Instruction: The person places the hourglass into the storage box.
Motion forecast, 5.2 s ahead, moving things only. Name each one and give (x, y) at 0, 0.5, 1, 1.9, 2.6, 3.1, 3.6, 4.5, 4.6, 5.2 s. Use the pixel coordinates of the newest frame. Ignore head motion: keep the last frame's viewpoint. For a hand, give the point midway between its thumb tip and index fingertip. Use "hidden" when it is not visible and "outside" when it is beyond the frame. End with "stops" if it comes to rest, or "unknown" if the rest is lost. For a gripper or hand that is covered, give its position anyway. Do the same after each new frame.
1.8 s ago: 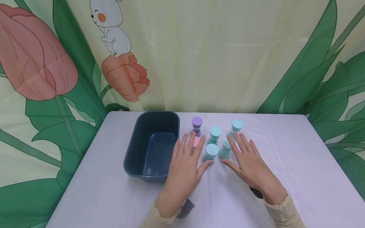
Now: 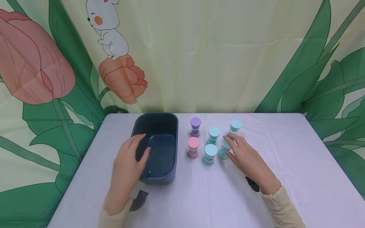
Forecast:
light blue hourglass: (225, 149) (225, 149) (225, 149) (225, 149) (225, 148) (226, 147) (227, 142) (222, 135) (220, 133) (205, 126)
left hand: (148, 143) (138, 143) (133, 142) (133, 137) stops
right hand: (228, 146) (228, 147) (228, 147) (227, 146) (227, 147) (229, 145) (231, 142) (226, 134) (226, 133) (211, 125)

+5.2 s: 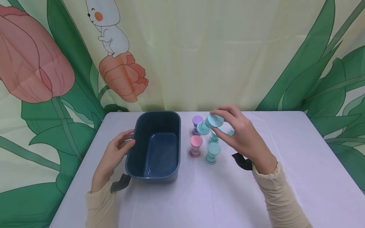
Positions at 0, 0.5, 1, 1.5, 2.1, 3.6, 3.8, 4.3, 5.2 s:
light blue hourglass: (209, 124) (203, 123) (192, 122) (181, 119) (169, 117) (155, 124) (155, 125) (157, 126) (155, 130)
right hand: (215, 123) (207, 122) (194, 120) (183, 117) (169, 114) (151, 118) (151, 119) (151, 120) (151, 127)

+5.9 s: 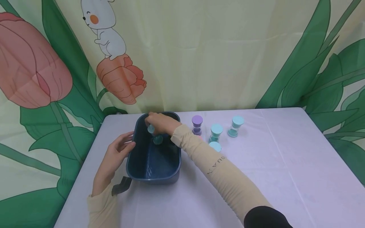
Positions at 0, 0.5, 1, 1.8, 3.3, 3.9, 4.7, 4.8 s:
right hand: (151, 132) (150, 132) (148, 128) (150, 127) (173, 129) (186, 133) (198, 139) (198, 139)

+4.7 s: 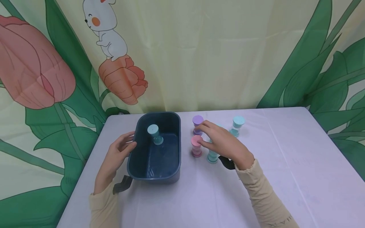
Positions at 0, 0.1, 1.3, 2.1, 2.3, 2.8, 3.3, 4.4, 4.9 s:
light blue hourglass: (213, 154) (213, 154) (213, 154) (215, 152) (215, 151) (216, 148) (217, 143) (208, 135) (199, 129)
right hand: (198, 138) (198, 138) (207, 146) (212, 152) (212, 151) (213, 146) (215, 139) (207, 127) (199, 123)

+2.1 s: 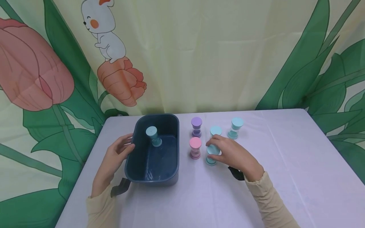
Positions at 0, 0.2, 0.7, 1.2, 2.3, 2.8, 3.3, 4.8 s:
light blue hourglass: (212, 155) (212, 155) (213, 151) (214, 145) (205, 135) (197, 130) (190, 124) (170, 122)
right hand: (210, 154) (210, 153) (212, 148) (213, 141) (205, 129) (197, 125) (189, 120) (168, 118)

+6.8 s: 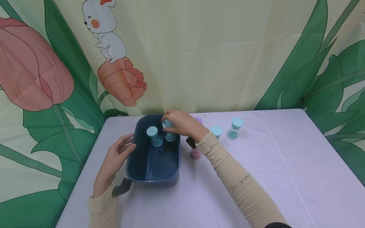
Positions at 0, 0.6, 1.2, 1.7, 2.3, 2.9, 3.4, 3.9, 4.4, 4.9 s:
right hand: (164, 127) (163, 131) (163, 133) (164, 134) (165, 130) (174, 129) (183, 129) (194, 129) (204, 131) (211, 133)

